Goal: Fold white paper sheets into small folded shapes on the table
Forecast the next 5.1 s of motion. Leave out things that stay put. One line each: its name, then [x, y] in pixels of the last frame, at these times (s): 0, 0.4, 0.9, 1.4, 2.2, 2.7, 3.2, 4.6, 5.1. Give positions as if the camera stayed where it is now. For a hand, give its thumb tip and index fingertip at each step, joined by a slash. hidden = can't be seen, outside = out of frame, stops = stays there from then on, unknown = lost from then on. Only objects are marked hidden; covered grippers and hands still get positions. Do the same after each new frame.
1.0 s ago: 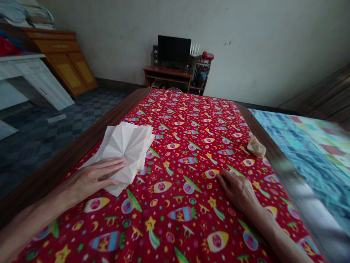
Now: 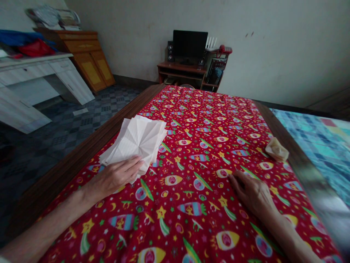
white creased paper sheet: [138, 143] [139, 142] [139, 144] [192, 160] [203, 177] [205, 176] [205, 172] [203, 168] [205, 165]
left hand: [135, 173]/[143, 169] [131, 172]/[141, 169] [136, 165]/[141, 164] [188, 182]/[188, 185] [181, 179]/[191, 177] [185, 184]/[187, 185] [186, 175]/[183, 180] [187, 166]/[181, 170] [209, 194]/[220, 179]
right hand: [230, 178]/[234, 183] [230, 178]/[233, 182] [230, 178]/[234, 184] [225, 183]/[219, 175] [227, 193]/[217, 190] [224, 195]/[218, 193] [222, 186]/[223, 195] [219, 176]/[223, 184] [220, 176]/[224, 185]

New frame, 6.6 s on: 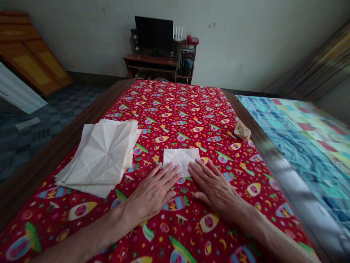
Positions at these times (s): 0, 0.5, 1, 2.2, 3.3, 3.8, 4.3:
white creased paper sheet: [182, 161] [182, 162] [183, 160] [181, 174] [181, 164] [182, 163] [183, 162]
left hand: [175, 193]/[182, 176] [161, 189]/[171, 177] [177, 179]/[180, 164] [167, 181]/[176, 180] [172, 165]/[163, 171] [183, 184]/[191, 168] [184, 185]/[189, 168]
right hand: [191, 196]/[187, 170] [200, 196]/[195, 175] [184, 179]/[180, 175] [196, 179]/[190, 177] [192, 168]/[199, 178] [192, 168]/[200, 178] [195, 188]/[186, 178]

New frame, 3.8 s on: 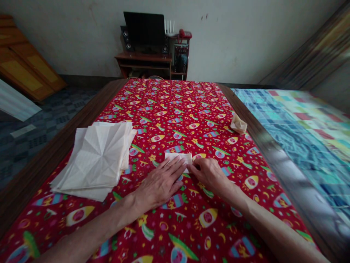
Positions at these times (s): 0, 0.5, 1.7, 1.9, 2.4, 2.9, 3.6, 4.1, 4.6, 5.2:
left hand: [181, 181]/[188, 166] [182, 183]/[187, 166] [170, 192]/[177, 174] [170, 177]/[174, 174] [175, 170]/[176, 149] [174, 169]/[178, 168] [174, 179]/[174, 182] [172, 175]/[166, 180] [172, 175]/[166, 180] [171, 174]/[168, 177]
right hand: [190, 165]/[198, 175] [192, 185]/[184, 176] [191, 195]/[185, 175] [195, 177]/[190, 174] [189, 169]/[194, 170] [192, 176]/[189, 177] [189, 178]/[188, 181] [187, 176]/[191, 180] [199, 170]/[196, 169] [189, 190]/[183, 178]

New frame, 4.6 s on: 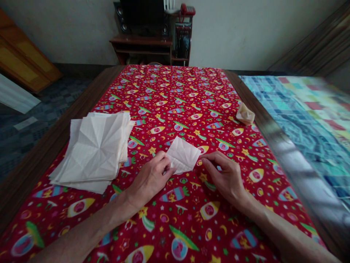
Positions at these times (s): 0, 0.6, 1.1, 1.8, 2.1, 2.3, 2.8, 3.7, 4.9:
left hand: [173, 168]/[167, 172] [172, 167]/[169, 169] [176, 177]/[185, 170] [151, 186]/[173, 175] [162, 186]/[178, 177] [174, 182]/[187, 172] [171, 169]/[180, 165] [165, 175]/[179, 165] [167, 178]/[181, 168]
right hand: [202, 163]/[198, 162] [191, 183]/[185, 171] [191, 182]/[184, 171] [196, 182]/[190, 170] [196, 181]/[190, 172] [197, 175]/[192, 170] [197, 159]/[193, 148] [194, 187]/[184, 180] [185, 158]/[190, 162]

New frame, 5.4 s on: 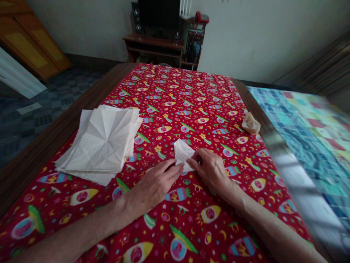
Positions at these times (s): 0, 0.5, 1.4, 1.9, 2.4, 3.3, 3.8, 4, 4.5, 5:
white creased paper sheet: [184, 155] [188, 156] [189, 156] [189, 159] [188, 158] [187, 161] stops
left hand: [172, 178]/[185, 170] [172, 179]/[185, 170] [175, 170]/[190, 163] [183, 159]/[189, 158] [181, 154]/[190, 142] [175, 155]/[175, 155] [180, 155]/[179, 157] [177, 161]/[178, 161] [175, 174]/[185, 162] [180, 180]/[188, 165]
right hand: [190, 160]/[194, 162] [185, 198]/[183, 172] [193, 186]/[189, 171] [195, 167]/[200, 168] [198, 166]/[203, 161] [198, 156]/[199, 158] [197, 157]/[195, 160] [200, 163]/[194, 163] [202, 175]/[191, 167] [199, 185]/[193, 164]

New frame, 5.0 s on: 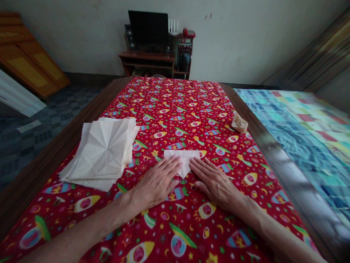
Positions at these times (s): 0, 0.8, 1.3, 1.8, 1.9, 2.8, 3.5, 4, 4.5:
white creased paper sheet: [183, 162] [182, 162] [183, 162] [183, 148] [183, 150] [181, 160] [181, 159] stops
left hand: [178, 181]/[184, 166] [174, 161]/[174, 148] [173, 162]/[170, 159] [174, 147]/[172, 150] [172, 148]/[172, 151] [168, 162]/[165, 167] [167, 161]/[168, 154] [188, 180]/[192, 163] [187, 181]/[192, 166]
right hand: [195, 184]/[188, 165] [192, 161]/[196, 155] [192, 161]/[194, 151] [200, 149]/[198, 146] [199, 154]/[197, 156] [198, 162]/[200, 167] [196, 159]/[200, 164] [196, 158]/[200, 164] [187, 188]/[184, 165]

